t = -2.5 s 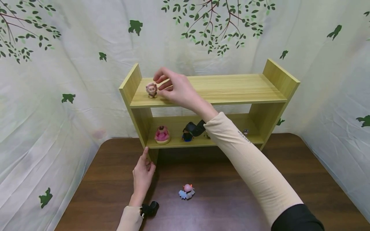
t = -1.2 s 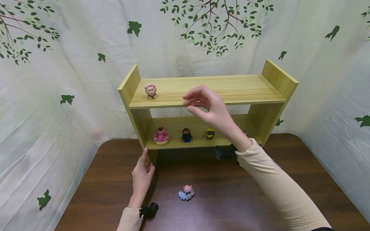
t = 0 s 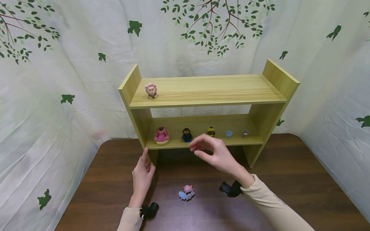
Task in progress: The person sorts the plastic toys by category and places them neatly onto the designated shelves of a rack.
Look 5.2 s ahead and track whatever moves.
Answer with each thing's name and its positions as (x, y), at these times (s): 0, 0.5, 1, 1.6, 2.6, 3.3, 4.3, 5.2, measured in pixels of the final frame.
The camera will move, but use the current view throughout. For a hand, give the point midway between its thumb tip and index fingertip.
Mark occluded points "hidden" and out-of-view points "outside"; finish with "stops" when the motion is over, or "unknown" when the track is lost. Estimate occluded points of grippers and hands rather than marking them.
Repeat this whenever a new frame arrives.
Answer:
pink toy duck: (188, 189) (188, 189) (188, 189) (188, 189) (188, 187) (191, 177) (196, 168) (199, 161)
right hand: (187, 150) (187, 167) (187, 178) (185, 186) (182, 187) (184, 176) (191, 166) (191, 160)

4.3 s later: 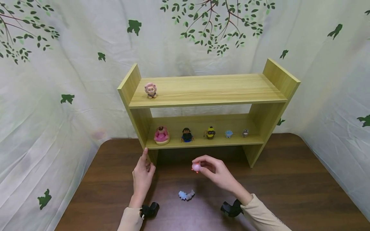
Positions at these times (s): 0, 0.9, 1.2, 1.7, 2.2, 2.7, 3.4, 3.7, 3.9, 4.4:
pink toy duck: (196, 167) (199, 161) (200, 156) (202, 147) (201, 137) (202, 130) (201, 119) (200, 114) (198, 110) (194, 100)
right hand: (191, 166) (191, 160) (193, 156) (195, 147) (194, 138) (195, 131) (194, 119) (193, 113) (192, 109) (188, 100)

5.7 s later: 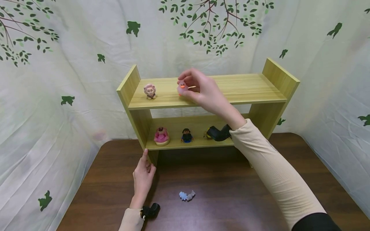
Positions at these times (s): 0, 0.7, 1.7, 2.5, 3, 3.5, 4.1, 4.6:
right hand: (173, 86) (170, 88) (173, 88) (191, 97) (198, 109) (197, 128) (196, 145) (196, 156)

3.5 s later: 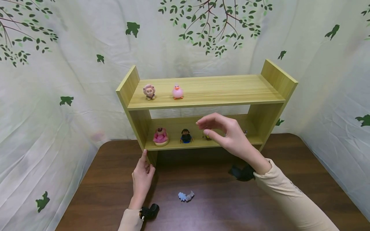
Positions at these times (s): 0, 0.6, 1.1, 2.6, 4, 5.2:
small gray animal figurine: (190, 196) (190, 196) (190, 196) (190, 196) (190, 196) (195, 186)
right hand: (196, 129) (195, 145) (196, 156) (190, 187) (183, 199) (189, 182)

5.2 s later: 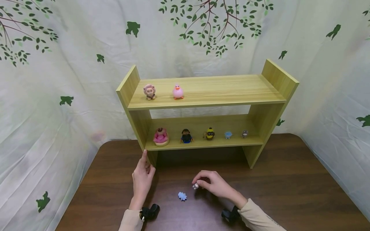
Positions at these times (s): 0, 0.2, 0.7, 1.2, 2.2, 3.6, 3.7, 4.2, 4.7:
small gray animal figurine: (195, 186) (195, 185) (199, 178) (201, 172) (207, 152) (213, 138) (213, 135) (214, 123) (212, 111)
right hand: (189, 182) (190, 180) (192, 176) (194, 170) (201, 152) (206, 137) (206, 134) (209, 122) (207, 109)

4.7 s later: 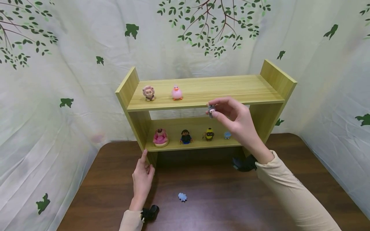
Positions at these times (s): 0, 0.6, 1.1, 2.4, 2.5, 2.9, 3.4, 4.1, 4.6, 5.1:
small gray animal figurine: (211, 111) (208, 96) (207, 90) stops
right hand: (206, 109) (203, 95) (202, 88) (201, 89) (201, 89) (203, 88) (209, 87) (214, 103) (208, 123) (199, 145)

